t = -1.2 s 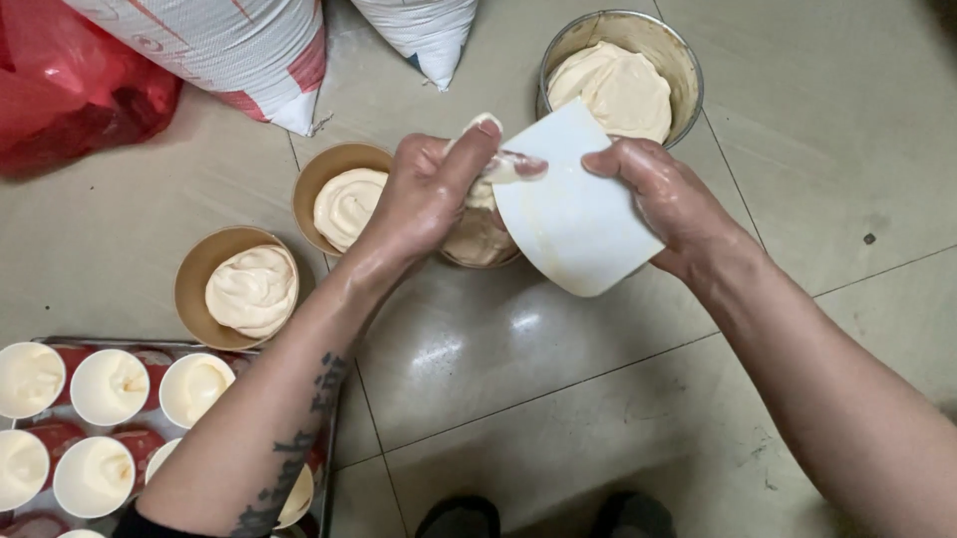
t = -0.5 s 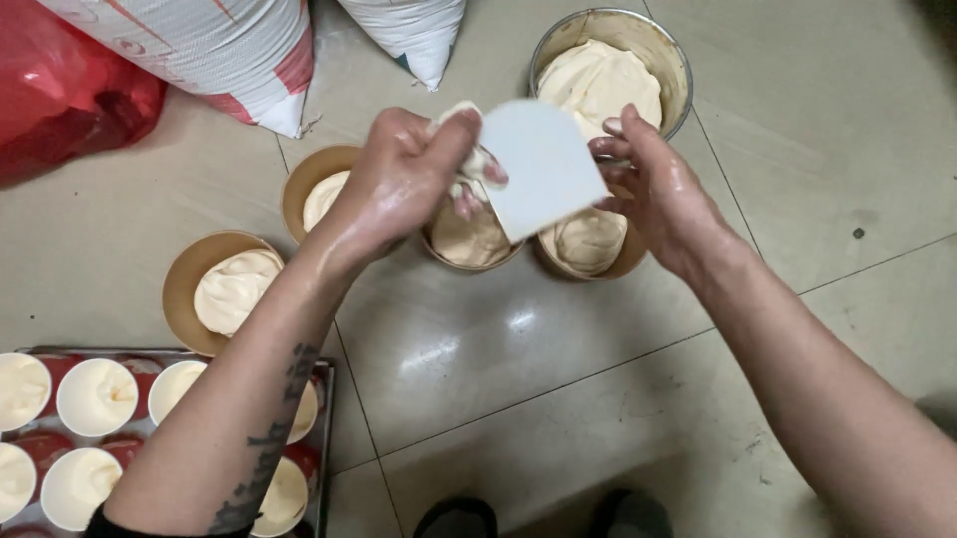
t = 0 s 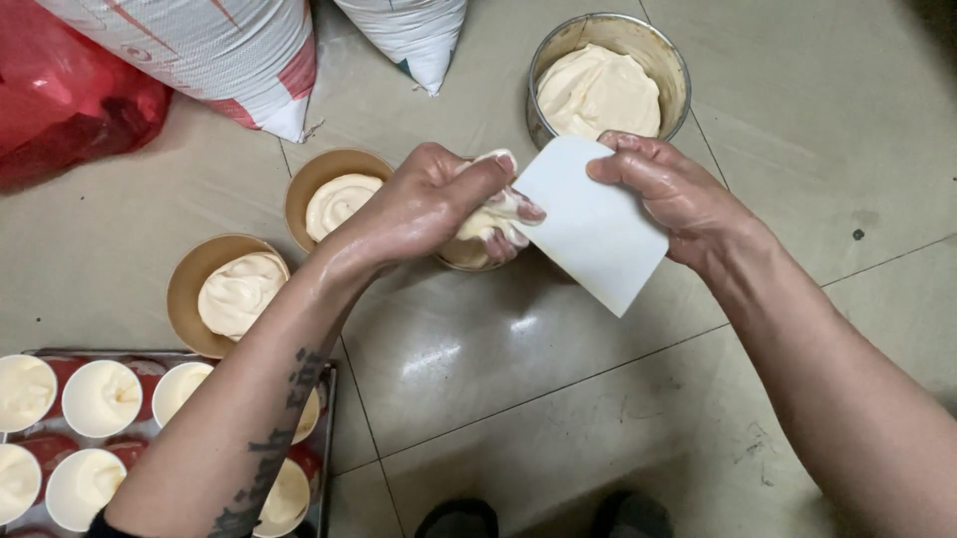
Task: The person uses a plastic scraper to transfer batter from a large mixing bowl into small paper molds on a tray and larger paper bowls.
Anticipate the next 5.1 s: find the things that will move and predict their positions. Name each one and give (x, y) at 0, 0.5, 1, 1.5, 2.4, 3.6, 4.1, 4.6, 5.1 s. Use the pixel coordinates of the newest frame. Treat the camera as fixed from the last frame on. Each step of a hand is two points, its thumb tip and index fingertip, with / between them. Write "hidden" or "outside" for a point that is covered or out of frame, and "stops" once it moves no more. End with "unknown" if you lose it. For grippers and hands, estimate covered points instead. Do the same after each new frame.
white plastic dough scraper: (589, 221) (561, 153) (566, 336) (564, 183) (484, 244) (536, 204) (525, 169) (833, 154) outside
left hand: (514, 165)/(512, 230) (513, 175)/(540, 217) (545, 242)/(499, 297) (492, 147)/(505, 202) (391, 125)/(433, 151) (490, 117)/(516, 151) (456, 154)/(491, 184) (477, 153)/(519, 179) (637, 145)/(675, 175)
right hand: (606, 171)/(599, 161) (605, 126)/(598, 127) (565, 302)/(577, 318) (591, 163)/(584, 165) (502, 267)/(500, 251) (544, 176)/(546, 187) (532, 145)/(547, 158) (791, 161)/(795, 190) outside

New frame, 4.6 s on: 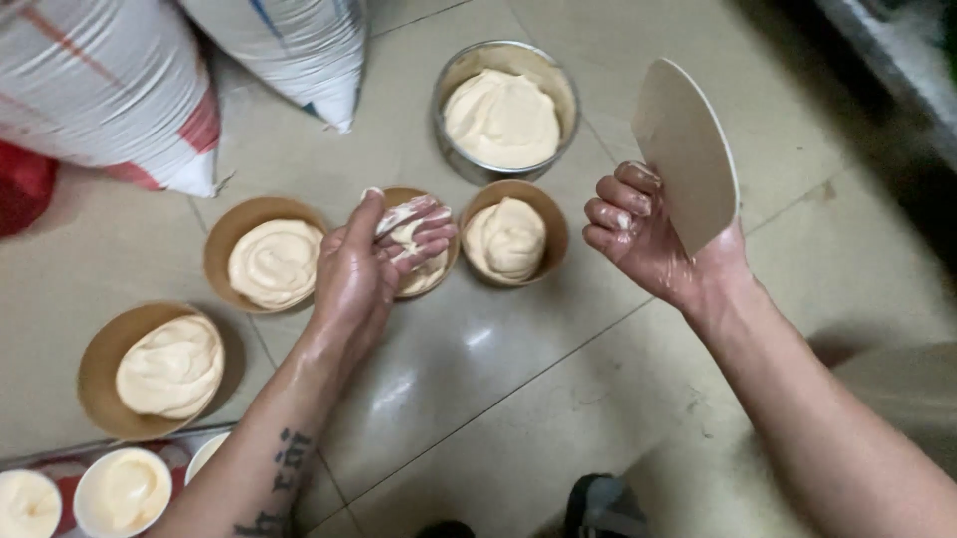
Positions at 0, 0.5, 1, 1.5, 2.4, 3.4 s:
white plastic dough scraper: (688, 152) outside hidden hidden hidden hidden
left hand: (376, 191)/(425, 209) (522, 166)/(564, 187) (491, 174)/(576, 176) (392, 270)/(442, 244) (545, 258)/(467, 183) (530, 269)/(553, 243)
right hand: (657, 163)/(666, 187) outside (656, 359)/(639, 303) (427, 299)/(442, 312) (518, 263)/(508, 275) (537, 281)/(499, 282)

